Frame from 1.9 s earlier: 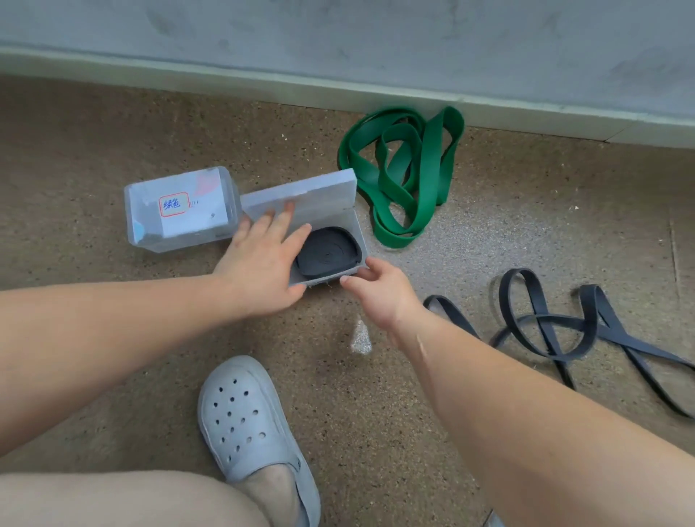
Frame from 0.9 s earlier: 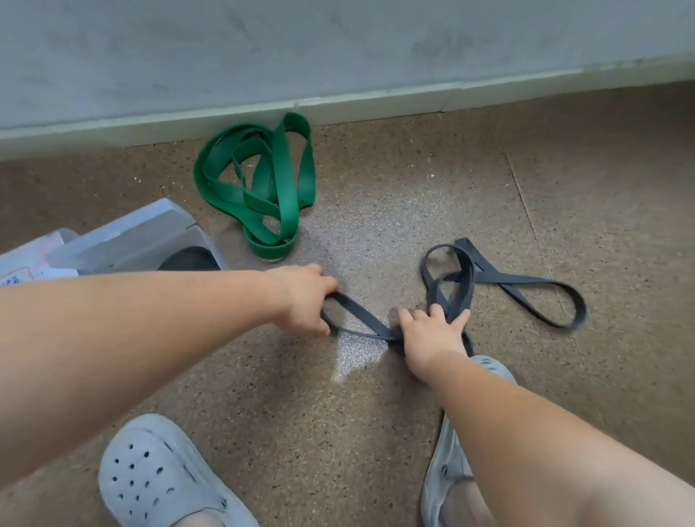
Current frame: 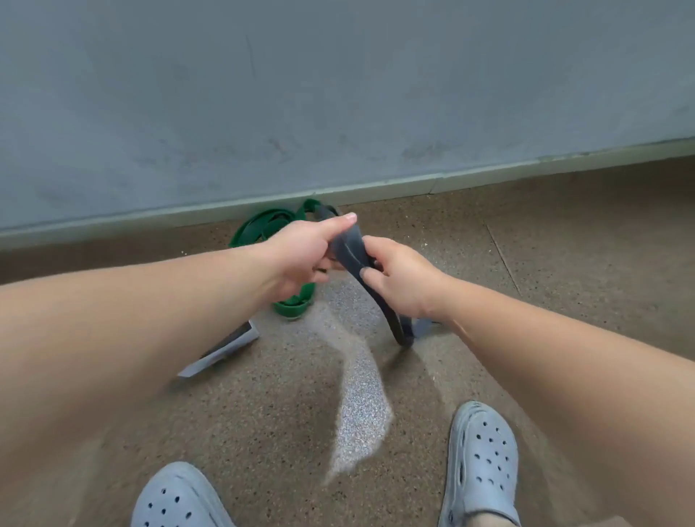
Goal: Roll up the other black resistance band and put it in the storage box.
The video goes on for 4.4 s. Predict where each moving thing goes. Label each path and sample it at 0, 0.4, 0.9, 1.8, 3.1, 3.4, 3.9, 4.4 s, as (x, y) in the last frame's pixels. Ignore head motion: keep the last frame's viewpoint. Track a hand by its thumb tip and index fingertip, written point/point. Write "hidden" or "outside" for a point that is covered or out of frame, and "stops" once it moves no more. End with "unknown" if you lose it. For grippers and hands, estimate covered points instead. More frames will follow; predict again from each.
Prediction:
black resistance band: (367, 272) (382, 234) (345, 354) (363, 339) (363, 353) (367, 344) (387, 332) (395, 338)
left hand: (354, 218)/(360, 243) (363, 164)/(369, 146) (356, 290)/(364, 288) (377, 291)/(402, 276) (381, 288)/(386, 296) (390, 280)/(385, 283) (392, 295)/(396, 297) (412, 259)/(392, 290)
right hand: (364, 269)/(356, 266) (404, 277)/(387, 268) (394, 334)/(382, 271) (389, 272)/(404, 285) (413, 306)/(431, 302) (404, 284)/(420, 285) (413, 280)/(426, 273) (415, 261)/(451, 266)

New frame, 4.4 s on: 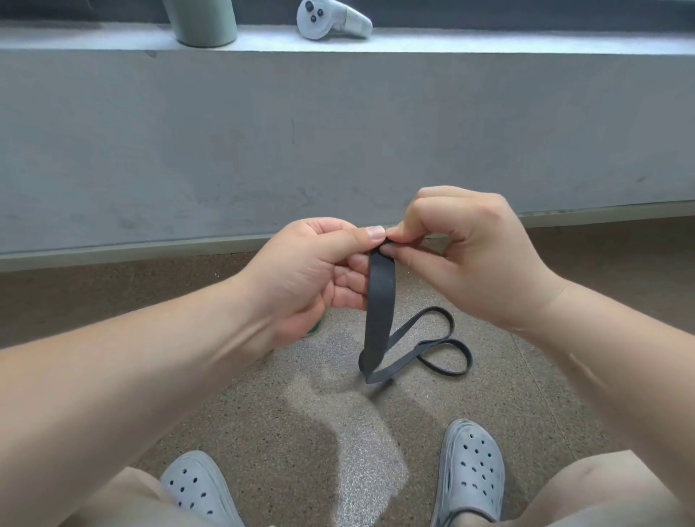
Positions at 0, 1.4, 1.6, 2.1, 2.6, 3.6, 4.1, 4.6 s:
black resistance band: (380, 296) (378, 289) (374, 278) (402, 274) (396, 270) (412, 271) (405, 282) (399, 264)
left hand: (386, 236)/(375, 249) (379, 276)/(358, 254) (369, 252)/(346, 236) (374, 253)/(352, 241) (372, 238)/(385, 220) (388, 253)/(369, 243) (380, 276)/(377, 256) (379, 250)/(344, 245)
right hand: (389, 240)/(409, 245) (393, 260)/(393, 241) (392, 244)/(390, 253) (391, 243)/(400, 243) (397, 245)/(413, 240) (385, 250)/(414, 239) (385, 267)/(396, 253) (397, 244)/(404, 237)

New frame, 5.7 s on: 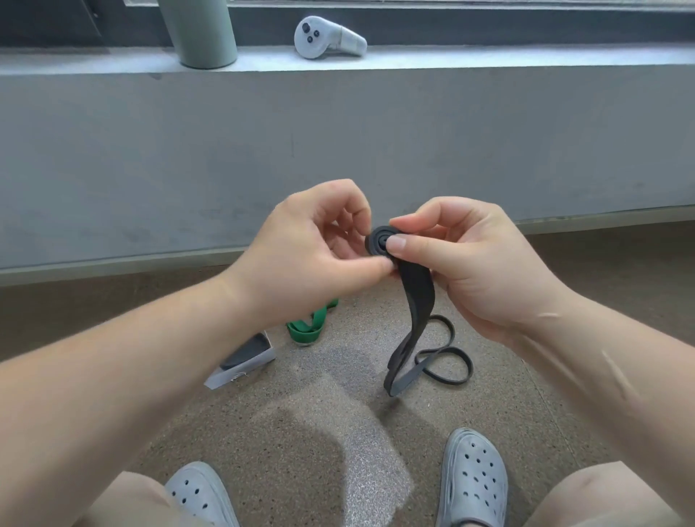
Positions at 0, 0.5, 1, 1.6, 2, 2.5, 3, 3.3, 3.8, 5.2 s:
black resistance band: (404, 269) (399, 275) (384, 258) (401, 270) (390, 255) (388, 232) (395, 244) (397, 251) (388, 199) (383, 196)
left hand: (390, 266)/(359, 241) (369, 251)/(380, 232) (363, 219)/(365, 208) (367, 260)/(364, 238) (370, 236)/(365, 218) (375, 213)/(360, 196) (389, 229)/(364, 226) (381, 248)/(388, 219) (374, 193)/(367, 173) (370, 193)/(367, 165)
right hand: (386, 249)/(396, 237) (377, 256)/(389, 243) (381, 248)/(397, 233) (385, 255)/(387, 242) (384, 234)/(397, 226) (384, 229)/(403, 218) (392, 233)/(418, 234) (396, 244)/(411, 231) (392, 203)/(401, 174) (392, 202)/(405, 184)

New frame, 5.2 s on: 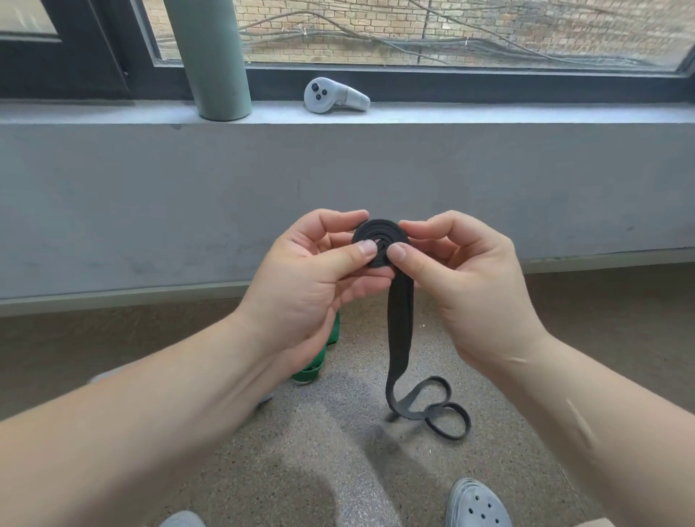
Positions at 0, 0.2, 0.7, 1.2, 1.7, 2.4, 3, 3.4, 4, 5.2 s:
black resistance band: (384, 250) (386, 257) (389, 269) (385, 265) (380, 283) (376, 303) (364, 267) (375, 278) (372, 298) (380, 299)
left hand: (372, 247)/(370, 223) (375, 261)/(366, 241) (375, 261)/(387, 233) (371, 266)/(372, 243) (372, 280)/(380, 252) (368, 301)/(377, 272) (352, 265)/(345, 244) (367, 282)/(345, 269) (368, 293)/(375, 271) (359, 302)/(370, 271)
right hand: (393, 255)/(406, 241) (393, 258)/(397, 236) (393, 260)/(410, 249) (394, 262)/(413, 260) (388, 275)/(399, 270) (382, 296)/(386, 285) (385, 281)/(395, 271) (388, 280)/(404, 271) (381, 290)/(388, 272) (393, 299)/(379, 271)

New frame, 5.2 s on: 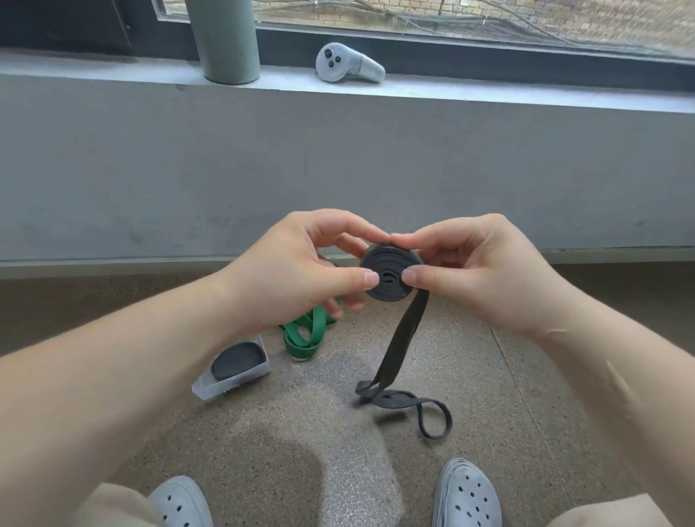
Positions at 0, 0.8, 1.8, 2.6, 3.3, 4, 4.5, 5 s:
black resistance band: (391, 275) (385, 252) (390, 267) (381, 223) (396, 262) (386, 237) (391, 203) (386, 232)
left hand: (369, 276)/(382, 245) (373, 252)/(373, 229) (383, 267)/(404, 228) (371, 224)/(355, 197) (392, 260)/(402, 201) (377, 238)/(373, 204) (381, 209)/(367, 167) (380, 236)/(364, 208)
right hand: (404, 276)/(392, 245) (408, 256)/(420, 241) (407, 260)/(415, 242) (405, 232)/(415, 204) (426, 249)/(413, 233) (412, 244)/(416, 214) (422, 216)/(428, 178) (410, 236)/(414, 201)

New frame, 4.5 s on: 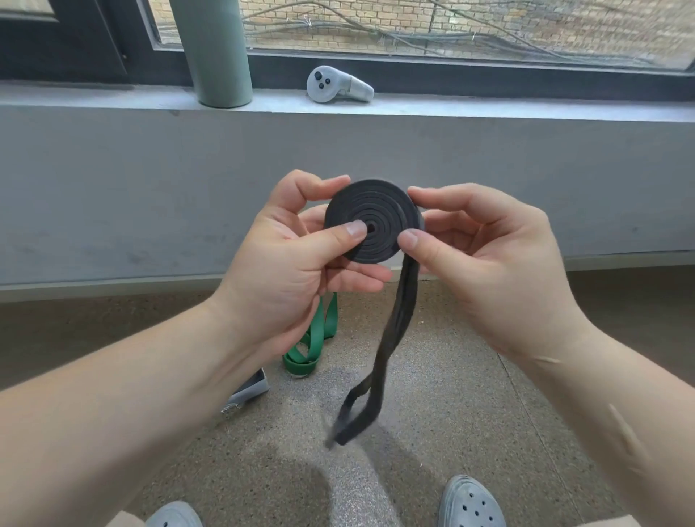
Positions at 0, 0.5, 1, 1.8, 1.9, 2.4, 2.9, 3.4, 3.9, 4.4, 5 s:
black resistance band: (375, 224) (372, 251) (378, 287) (373, 257) (372, 256) (375, 288) (371, 303) (376, 271) (371, 310) (372, 313) (373, 276)
left hand: (365, 230)/(349, 190) (366, 255)/(350, 229) (375, 294)/(388, 249) (364, 266)/(352, 226) (362, 266)/(350, 226) (362, 277)/(345, 259) (367, 298)/(377, 269) (370, 268)/(363, 236) (364, 299)/(359, 267) (364, 311)/(385, 270) (365, 278)/(368, 234)
right hand: (405, 236)/(410, 199) (397, 254)/(399, 220) (401, 272)/(401, 250) (395, 265)/(403, 236) (393, 266)/(401, 236) (402, 284)/(396, 258) (392, 290)/(397, 257) (404, 266)/(405, 243) (395, 300)/(385, 277) (392, 292)/(398, 270) (404, 269)/(399, 242)

